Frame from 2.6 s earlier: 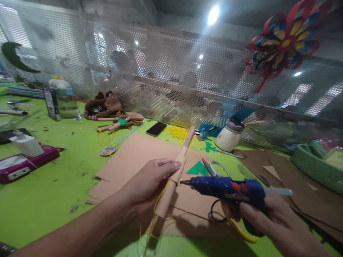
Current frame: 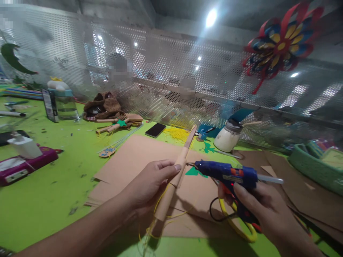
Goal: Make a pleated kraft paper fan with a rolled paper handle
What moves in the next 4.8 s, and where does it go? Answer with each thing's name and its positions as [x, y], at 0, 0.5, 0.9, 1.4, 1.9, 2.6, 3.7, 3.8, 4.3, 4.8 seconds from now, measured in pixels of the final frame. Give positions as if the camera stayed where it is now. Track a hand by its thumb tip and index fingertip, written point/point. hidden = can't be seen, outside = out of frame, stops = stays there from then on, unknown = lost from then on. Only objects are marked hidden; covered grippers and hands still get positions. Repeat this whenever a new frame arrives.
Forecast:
folded kraft paper fan with rolled handle and yellow string: [178, 170] [176, 167] [171, 161] [169, 158] [176, 159] [181, 164] [182, 172] [182, 171] [181, 170] [182, 168]
blue hot glue gun: [230, 176] [236, 181] [222, 163] [183, 153] [185, 160] stops
left hand: [189, 167]/[191, 171] [187, 167]/[183, 171] [179, 163]/[177, 164] [177, 160]/[178, 158] [182, 167]/[185, 160] [187, 173]/[191, 166] [189, 171]/[192, 171] [187, 167]/[190, 169] [187, 169]/[190, 167] [188, 171]/[191, 166]
right hand: [231, 185]/[225, 199] [241, 191]/[230, 207] [214, 167]/[214, 168] [183, 154]/[184, 149] [180, 177]/[176, 173] [180, 182]/[181, 182] [194, 187]/[193, 190] [190, 190]/[191, 193] [189, 188]/[187, 194] [191, 188]/[189, 196]

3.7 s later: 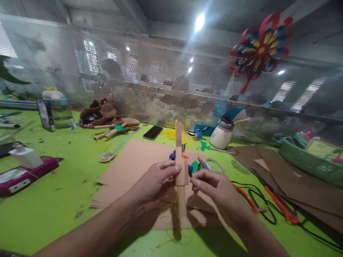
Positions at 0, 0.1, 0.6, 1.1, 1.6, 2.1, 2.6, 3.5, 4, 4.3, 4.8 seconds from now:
folded kraft paper fan with rolled handle and yellow string: [180, 169] [179, 168] [179, 167] [179, 165] [174, 161] [172, 158] [170, 156] [170, 158] [170, 158] [168, 161] [168, 163]
left hand: [185, 167]/[189, 167] [184, 164]/[187, 166] [184, 166]/[187, 164] [185, 167]/[187, 163] [180, 163]/[180, 160] [180, 164]/[177, 161] [179, 161]/[177, 159] [179, 161]/[176, 157] [178, 161]/[175, 157] [177, 160]/[173, 158] [179, 161]/[174, 161]
right hand: [191, 181]/[191, 185] [188, 184]/[189, 187] [187, 182]/[186, 189] [189, 183]/[187, 191] [186, 180]/[184, 181] [178, 186]/[178, 195] [174, 188]/[176, 200] [173, 191]/[172, 206] [173, 190]/[174, 209] [173, 189]/[166, 204] [175, 189]/[165, 203]

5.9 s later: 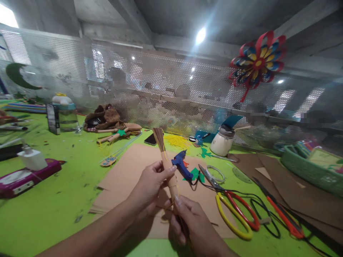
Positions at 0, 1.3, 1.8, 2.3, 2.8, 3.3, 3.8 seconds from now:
folded kraft paper fan with rolled handle and yellow string: [168, 168] [175, 169] [176, 166] [178, 164] [178, 161] [180, 164] [179, 164]
left hand: [179, 168]/[174, 167] [185, 173]/[183, 169] [178, 169]/[182, 169] [181, 170]/[183, 168] [180, 171]/[186, 167] [184, 172]/[184, 169] [185, 171]/[185, 166]
right hand: [176, 195]/[166, 209] [172, 203]/[174, 216] [174, 198]/[175, 209] [171, 201]/[174, 207] [173, 202]/[178, 209] [167, 209]/[169, 212] [174, 199]/[173, 212]

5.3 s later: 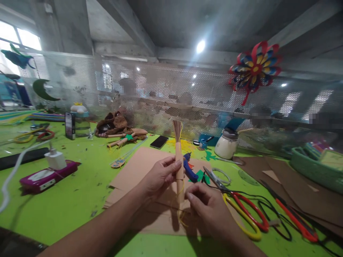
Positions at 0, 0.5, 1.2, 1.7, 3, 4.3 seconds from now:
folded kraft paper fan with rolled handle and yellow string: [179, 161] [178, 159] [182, 161] [180, 158] [172, 151] [170, 151]
left hand: [184, 162]/[187, 160] [183, 160]/[186, 160] [188, 164]/[190, 165] [181, 161]/[187, 159] [176, 153]/[178, 150] [175, 152]/[176, 152]
right hand: [186, 193]/[189, 201] [175, 207]/[185, 218] [173, 223]/[180, 231] [181, 217]/[183, 234] [170, 245]/outside [180, 221]/[185, 244]

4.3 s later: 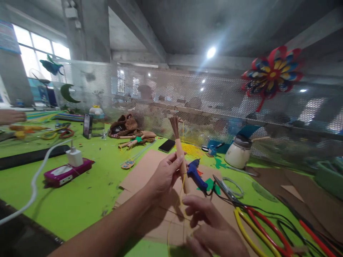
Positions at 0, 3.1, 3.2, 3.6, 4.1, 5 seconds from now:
folded kraft paper fan with rolled handle and yellow string: [181, 155] [178, 150] [180, 149] [184, 153] [182, 151] [189, 161]
left hand: [187, 157]/[187, 157] [178, 150]/[186, 146] [180, 151]/[188, 147] [184, 155]/[192, 150] [182, 153]/[190, 148] [190, 161]/[195, 157]
right hand: [191, 231]/outside [256, 228]/[281, 254] [250, 205]/[256, 222] [176, 220]/[175, 210] [182, 225]/[191, 234] [200, 213]/[206, 223]

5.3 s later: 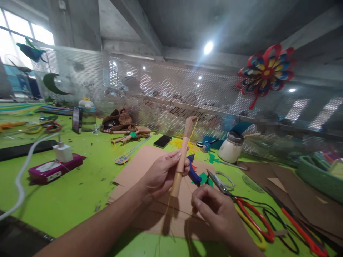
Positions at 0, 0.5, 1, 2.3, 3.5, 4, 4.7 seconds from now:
folded kraft paper fan with rolled handle and yellow string: [183, 156] [191, 163] [189, 161] [186, 162] [195, 166] [209, 183] [191, 159]
left hand: [183, 156]/[187, 156] [190, 163]/[195, 165] [185, 159]/[196, 160] [194, 168]/[194, 170] [197, 174]/[204, 172] [212, 196]/[220, 206] [194, 167]/[199, 171]
right hand: [193, 198]/[197, 210] [177, 199]/[172, 202] [180, 201]/[185, 209] unknown

